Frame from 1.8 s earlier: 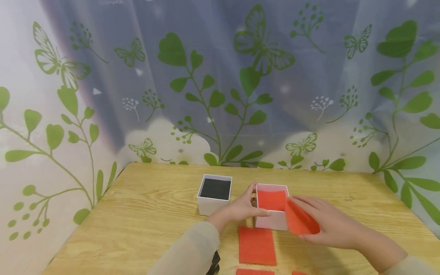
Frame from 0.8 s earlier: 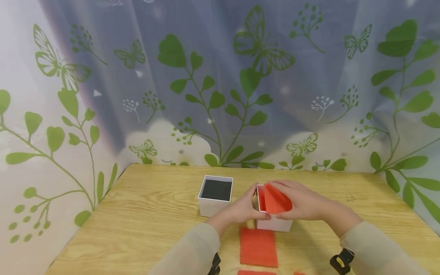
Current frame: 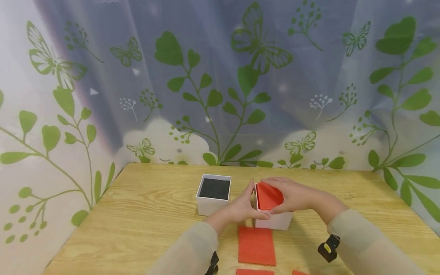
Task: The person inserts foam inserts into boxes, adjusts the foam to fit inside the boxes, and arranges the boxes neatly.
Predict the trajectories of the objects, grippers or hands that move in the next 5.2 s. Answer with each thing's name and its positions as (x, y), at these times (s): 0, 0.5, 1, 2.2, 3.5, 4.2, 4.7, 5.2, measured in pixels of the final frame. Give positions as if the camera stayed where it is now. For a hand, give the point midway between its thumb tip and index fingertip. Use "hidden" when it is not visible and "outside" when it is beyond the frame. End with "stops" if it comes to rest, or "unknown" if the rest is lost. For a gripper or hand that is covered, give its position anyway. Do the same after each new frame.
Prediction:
right hand: (262, 192) (260, 193) (261, 193) (262, 195) (260, 200) (276, 203) (283, 205) (285, 212)

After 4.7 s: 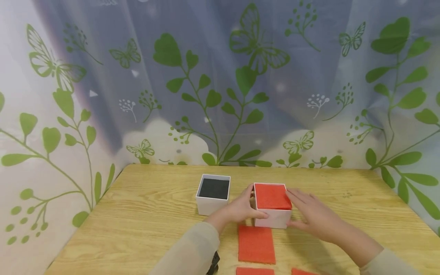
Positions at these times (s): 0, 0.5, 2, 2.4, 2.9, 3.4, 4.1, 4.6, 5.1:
right hand: (282, 204) (284, 210) (269, 218) (268, 217) (267, 216) (259, 215) (257, 214) (261, 212) (275, 213)

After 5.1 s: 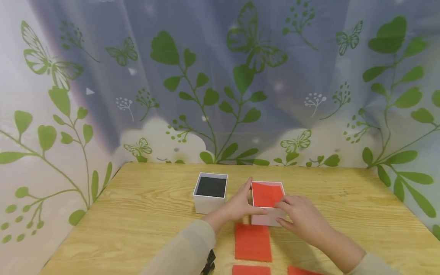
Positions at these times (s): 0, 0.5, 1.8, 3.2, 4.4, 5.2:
right hand: (272, 211) (267, 211) (252, 206) (251, 201) (254, 205) (254, 209)

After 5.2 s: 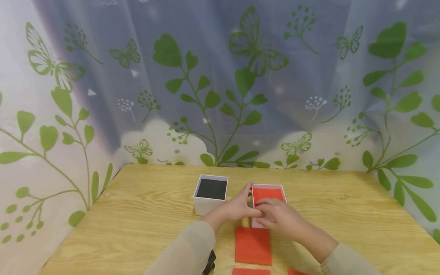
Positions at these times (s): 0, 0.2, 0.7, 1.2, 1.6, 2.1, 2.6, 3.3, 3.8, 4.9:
right hand: (254, 211) (256, 214) (259, 214) (269, 213) (275, 211) (272, 210) (260, 205) (258, 203) (259, 203) (249, 242)

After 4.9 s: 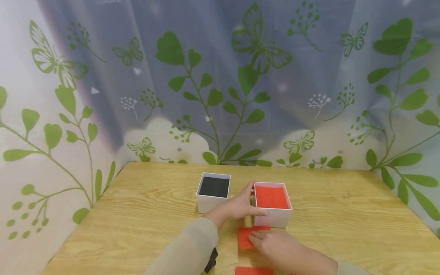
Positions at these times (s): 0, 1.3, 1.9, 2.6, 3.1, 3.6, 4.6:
red foam square: (254, 238) (273, 199) (272, 196) stops
right hand: (252, 240) (271, 200) (267, 199) (261, 207) (267, 203) (264, 204) (263, 210)

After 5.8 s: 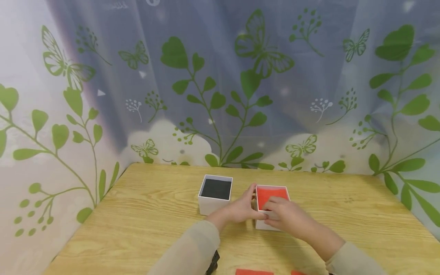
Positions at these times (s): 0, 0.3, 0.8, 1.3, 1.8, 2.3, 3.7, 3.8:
right hand: (263, 215) (262, 210) (266, 207) (257, 205) (261, 212) (265, 214) (253, 253) (249, 262)

